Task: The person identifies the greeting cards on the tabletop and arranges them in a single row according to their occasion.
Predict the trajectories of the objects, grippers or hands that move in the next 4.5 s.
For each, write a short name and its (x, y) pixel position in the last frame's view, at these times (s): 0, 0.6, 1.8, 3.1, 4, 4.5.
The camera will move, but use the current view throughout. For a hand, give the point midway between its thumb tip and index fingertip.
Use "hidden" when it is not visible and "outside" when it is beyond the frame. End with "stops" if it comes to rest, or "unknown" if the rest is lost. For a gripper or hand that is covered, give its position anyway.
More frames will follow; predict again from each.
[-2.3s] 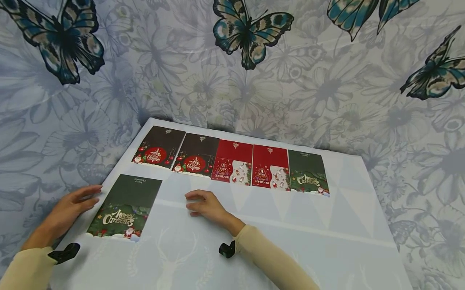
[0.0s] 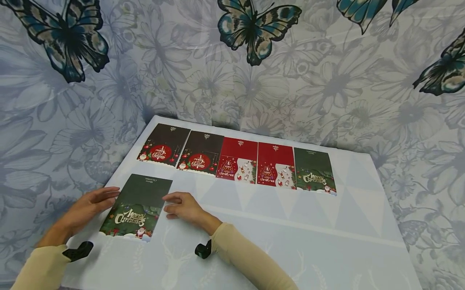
green Merry Christmas card: (137, 207) (137, 207) (177, 195) (243, 184) (264, 182) (295, 173)
left hand: (113, 195) (116, 194) (157, 185) (224, 173) (245, 172) (236, 174)
right hand: (161, 206) (162, 206) (199, 188) (263, 188) (282, 189) (314, 183)

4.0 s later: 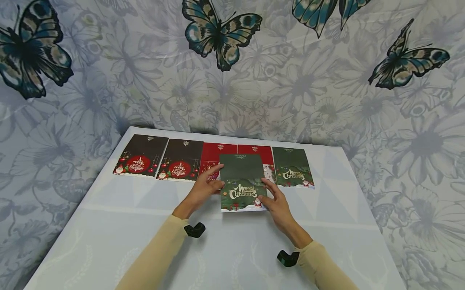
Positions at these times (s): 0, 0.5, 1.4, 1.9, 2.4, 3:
green Merry Christmas card: (243, 183) (272, 171) (329, 170) (334, 170) (331, 168) (328, 169)
left hand: (223, 174) (215, 177) (200, 184) (197, 185) stops
right hand: (260, 188) (289, 179) (347, 175) (354, 174) stops

